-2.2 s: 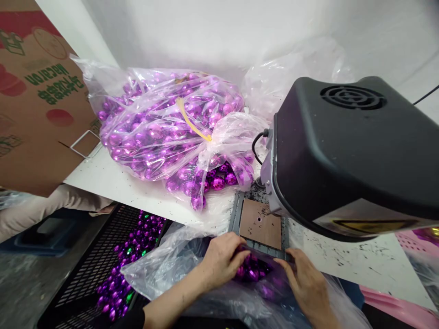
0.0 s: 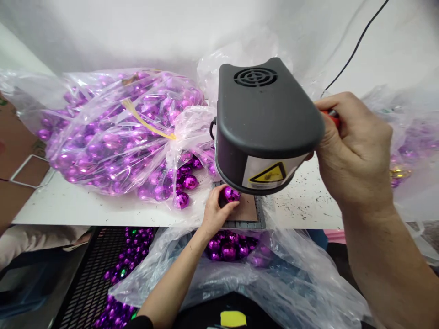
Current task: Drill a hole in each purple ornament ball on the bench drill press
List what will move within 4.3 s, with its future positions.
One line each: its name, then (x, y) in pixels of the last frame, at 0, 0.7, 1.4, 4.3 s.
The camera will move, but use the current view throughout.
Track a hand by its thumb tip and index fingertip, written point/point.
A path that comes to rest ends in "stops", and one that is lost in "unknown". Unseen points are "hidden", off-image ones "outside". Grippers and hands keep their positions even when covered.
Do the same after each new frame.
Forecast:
red-handled drill press lever: (333, 119) (331, 118) (335, 118) (281, 210)
purple ornament ball: (232, 194) (238, 197) (230, 197) (239, 199)
left hand: (237, 200)/(231, 187) (242, 202)/(238, 189) (235, 197)/(230, 187) (245, 205)/(243, 194)
right hand: (309, 111)/(295, 119) (311, 111)/(296, 122) (309, 107)/(298, 122) (272, 202)/(273, 207)

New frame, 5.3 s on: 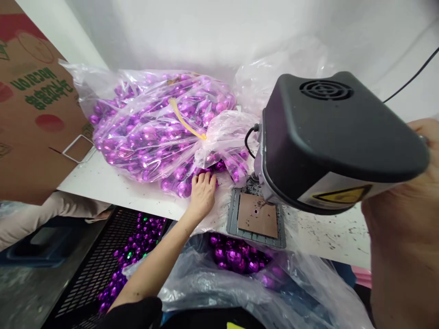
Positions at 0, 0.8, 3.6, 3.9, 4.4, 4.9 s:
red-handled drill press lever: hidden (417, 146) (392, 243) (433, 146) (428, 142) (424, 139)
purple ornament ball: hidden (246, 204) (260, 209) (252, 232) hidden hidden
left hand: (212, 187)/(219, 177) (252, 211)/(247, 195) (265, 217)/(265, 203) (251, 241)/(258, 220) (234, 178)/(242, 170) (225, 191)/(225, 177)

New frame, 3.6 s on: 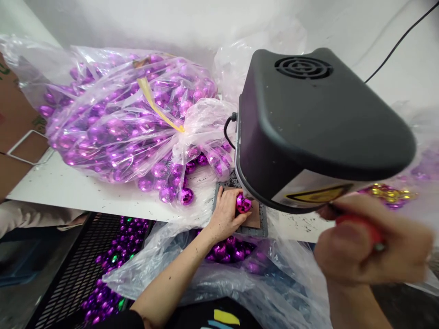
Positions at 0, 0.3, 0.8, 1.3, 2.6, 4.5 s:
red-handled drill press lever: (360, 232) (400, 134) (395, 130) (391, 127) (390, 135) (335, 242)
purple ornament ball: (244, 203) (235, 226) hidden hidden hidden hidden
purple ornament ball: hidden hidden hidden (211, 180) (232, 198) (244, 203)
left hand: (248, 210)/(248, 196) (235, 235)/(241, 214) (217, 173)/(225, 164) (208, 187)/(208, 173) (234, 200)/(232, 187) (249, 210)/(248, 197)
right hand: (335, 218)/(329, 200) (362, 121)/(340, 134) (359, 119)/(338, 136) (355, 119)/(338, 135) (360, 116)/(339, 136) (307, 225)/(306, 225)

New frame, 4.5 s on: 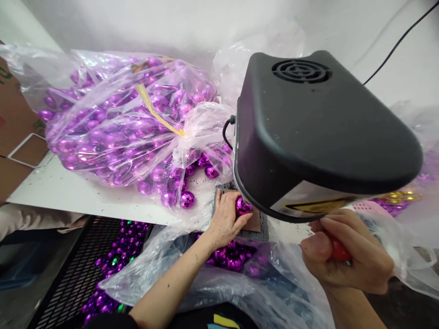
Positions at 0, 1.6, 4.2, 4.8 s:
purple ornament ball: (187, 199) (187, 199) (199, 198) (193, 206)
left hand: (249, 213)/(248, 199) (214, 228)/(212, 203) (206, 199)/(203, 185) (186, 190)/(200, 195)

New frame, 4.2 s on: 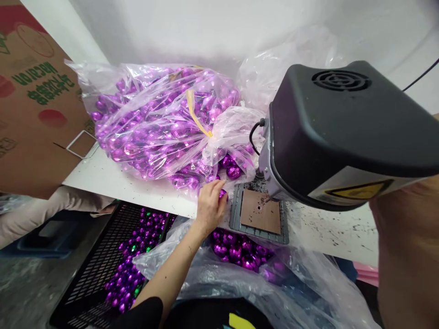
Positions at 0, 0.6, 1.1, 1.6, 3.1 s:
purple ornament ball: (221, 195) (215, 201) (240, 207) (258, 200) (264, 205)
left hand: (227, 196)/(224, 183) (210, 185)/(222, 191) (237, 200)/(240, 196) (257, 196)/(256, 193) (265, 214)/(264, 199)

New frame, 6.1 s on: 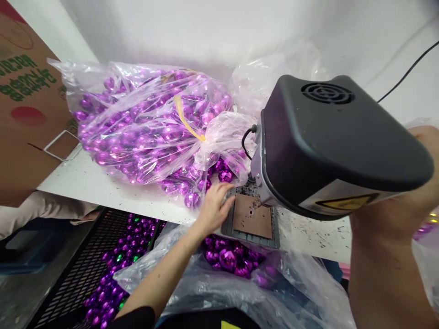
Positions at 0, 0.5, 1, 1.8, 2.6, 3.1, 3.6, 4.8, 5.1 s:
red-handled drill press lever: (360, 194) (416, 147) (411, 153) (416, 153) (368, 221) (345, 253) hidden (418, 148) (415, 153)
purple ornament ball: (225, 176) (230, 187) (244, 204) (255, 210) (256, 212) (256, 211) (256, 211) hidden hidden
purple ornament ball: hidden hidden (226, 178) (226, 178) (226, 178) (226, 178) (226, 178) (226, 180) (249, 204)
left hand: (233, 200)/(237, 188) (232, 185)/(232, 175) (250, 205)/(244, 196) (261, 216)/(258, 202) (259, 218)/(261, 203) (260, 218)/(259, 201) (261, 218)/(260, 204) (230, 185)/(227, 176) (247, 198)/(244, 199)

